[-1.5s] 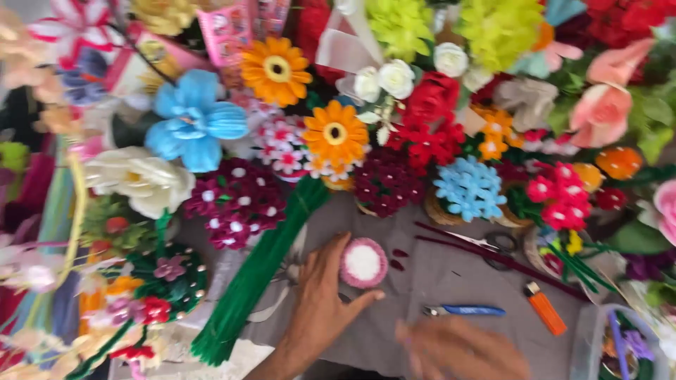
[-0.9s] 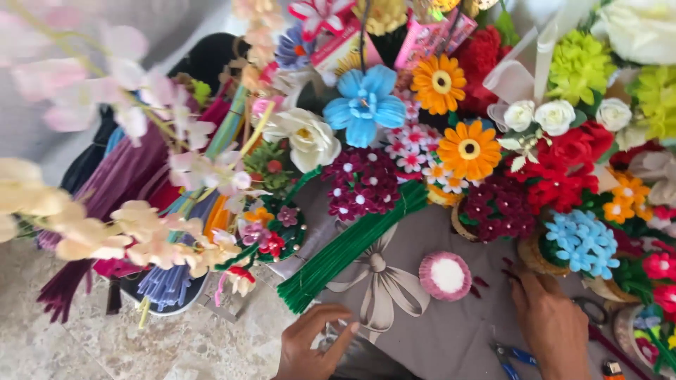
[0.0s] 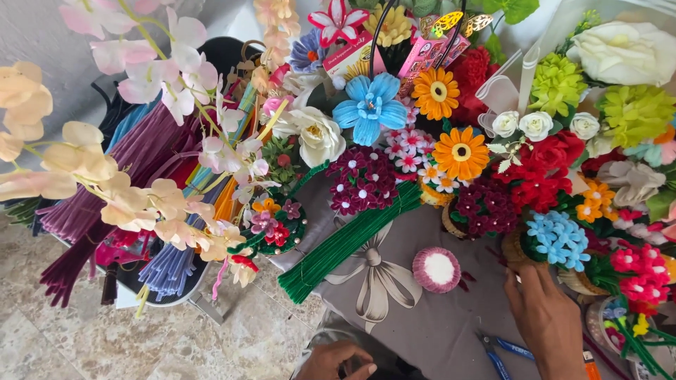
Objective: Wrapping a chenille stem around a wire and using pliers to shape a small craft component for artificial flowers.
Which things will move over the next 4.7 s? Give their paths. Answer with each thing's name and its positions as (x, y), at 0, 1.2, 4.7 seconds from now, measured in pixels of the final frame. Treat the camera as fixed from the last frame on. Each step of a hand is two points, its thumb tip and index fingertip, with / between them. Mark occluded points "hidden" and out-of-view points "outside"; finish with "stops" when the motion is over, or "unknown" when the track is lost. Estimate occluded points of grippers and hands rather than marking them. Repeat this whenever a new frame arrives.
maroon chenille stem: (586, 340) (564, 282) (565, 305)
maroon chenille stem: hidden (568, 291) (481, 278)
left hand: (373, 366)/(370, 359) (370, 354)/(358, 361) outside
right hand: (508, 282)/(511, 272) (546, 263)/(559, 258) outside

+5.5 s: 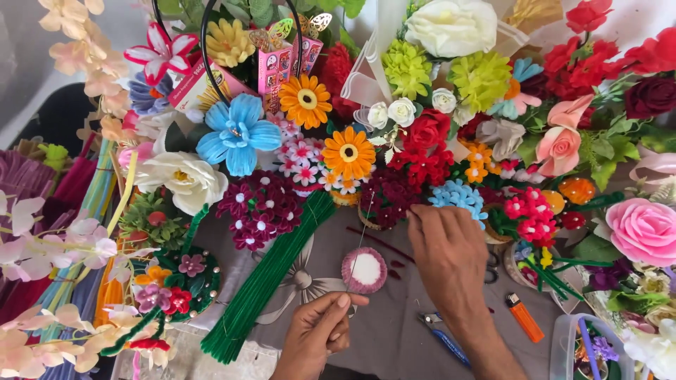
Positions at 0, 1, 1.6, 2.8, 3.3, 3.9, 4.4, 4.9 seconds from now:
maroon chenille stem: hidden (454, 344) outside outside outside outside outside outside
short thin floral wire: (358, 253) (420, 308) outside outside outside outside (491, 308) (487, 309)
long thin floral wire: (364, 227) hidden hidden outside outside outside (454, 264) (462, 273)
left hand: (344, 299)/(367, 301) (422, 302)/(441, 320) outside outside outside outside (504, 321)/(513, 313) (496, 317)/(508, 314)
right hand: (410, 216)/(415, 210) (438, 295)/(430, 310) (497, 372)/(486, 375) outside outside outside outside outside

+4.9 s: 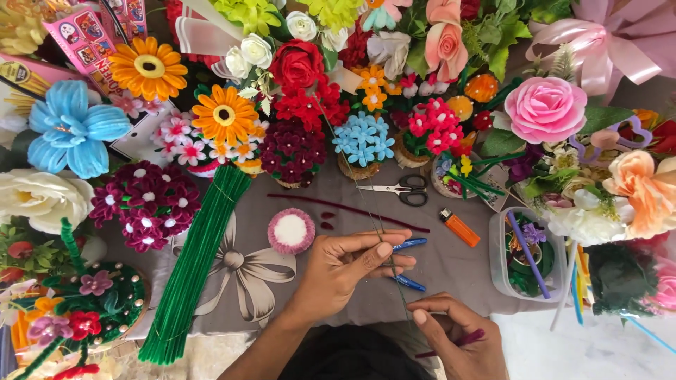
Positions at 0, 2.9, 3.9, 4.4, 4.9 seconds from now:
maroon chenille stem: (456, 343) hidden (549, 374) (561, 356) (466, 322)
short thin floral wire: (382, 241) (382, 304) (403, 287) (395, 273) (374, 237)
left hand: (389, 247)/(406, 239) (385, 287)/(391, 277) (383, 304)/(393, 303) (375, 295)/(383, 298) (359, 254)/(372, 253)

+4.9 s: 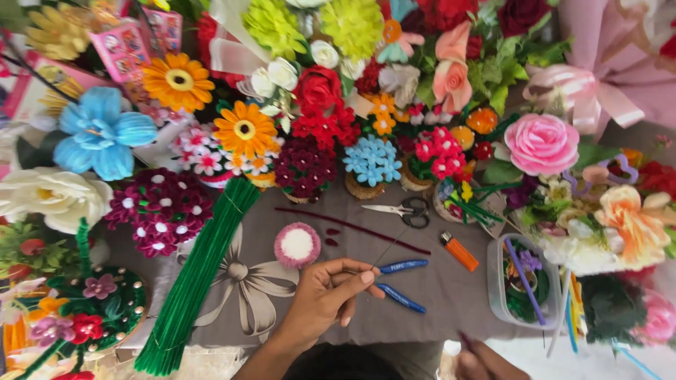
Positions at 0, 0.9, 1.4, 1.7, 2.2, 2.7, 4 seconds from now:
maroon chenille stem: (468, 346) (424, 257) (426, 260) (433, 272) (385, 273) (390, 269) (407, 257)
short thin floral wire: (382, 256) (363, 244) (367, 243) (348, 248) (346, 241) (352, 243) (347, 254)
left hand: (368, 272)/(379, 272) (341, 262)/(350, 269) (345, 269)/(351, 270) (340, 258)/(347, 257) (344, 245)/(350, 241) (347, 248)/(352, 245) (346, 254)/(351, 252)
right hand: (460, 349)/(446, 345) (412, 194)/(403, 200) (411, 195)/(403, 201) (430, 200)/(404, 209) (358, 258)/(357, 258) (353, 256)/(345, 255) (362, 258)/(356, 246)

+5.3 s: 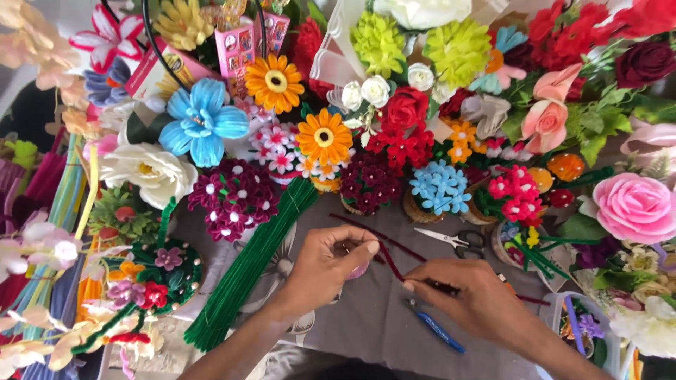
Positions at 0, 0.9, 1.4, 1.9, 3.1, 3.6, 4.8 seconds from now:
maroon chenille stem: (438, 286) (441, 271) (445, 267) (435, 226) (424, 246) (417, 279) (410, 275)
short thin floral wire: (364, 243) (361, 239) (357, 227) (370, 280) (377, 290) (365, 251) (356, 249)
left hand: (377, 245)/(380, 248) (371, 243)/(375, 246) (362, 230)/(365, 235) (381, 283)/(379, 289) (381, 279)/(386, 285) (370, 251)/(373, 258) (367, 251)/(367, 258)
right hand: (408, 286)/(402, 287) (414, 275)/(406, 280) (420, 274)/(415, 280) (431, 241)/(418, 244) (422, 258)/(413, 263) (414, 284)/(409, 287) (425, 288)/(415, 280)

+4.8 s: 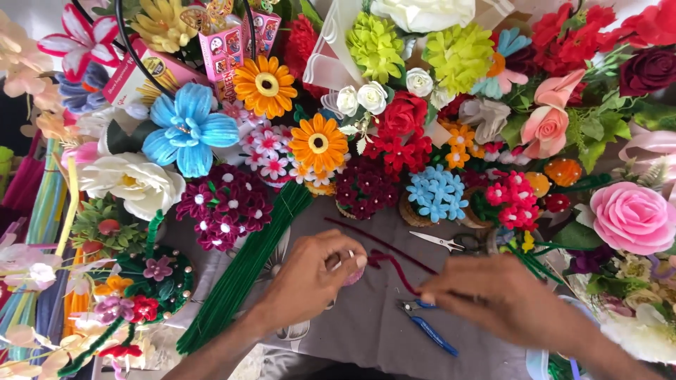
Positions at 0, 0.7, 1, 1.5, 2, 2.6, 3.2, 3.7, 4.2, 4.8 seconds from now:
maroon chenille stem: (410, 288) (406, 277) (410, 281) (401, 270) (411, 294) (396, 255) (406, 286) (399, 265) (412, 261) (415, 256)
short thin floral wire: (354, 259) (352, 254) (370, 287) (359, 267) (371, 291) (358, 258) (374, 287) (378, 272) (397, 266) (397, 255)
left hand: (366, 261)/(366, 268) (359, 258)/(362, 263) (372, 282)/(375, 287) (366, 270)/(368, 275) (374, 287)/(378, 291) (360, 260)/(366, 263) (378, 291)/(382, 291) (380, 270)/(382, 275) (412, 272)/(413, 266) (409, 258)/(411, 260)
right hand: (426, 304)/(415, 296) (426, 296)/(413, 290) (420, 277)/(410, 276) (430, 300)/(418, 292) (428, 273)/(417, 273) (430, 300)/(414, 284) (428, 272)/(415, 266) (428, 274)/(414, 265) (423, 267)/(415, 270) (428, 271)/(415, 265)

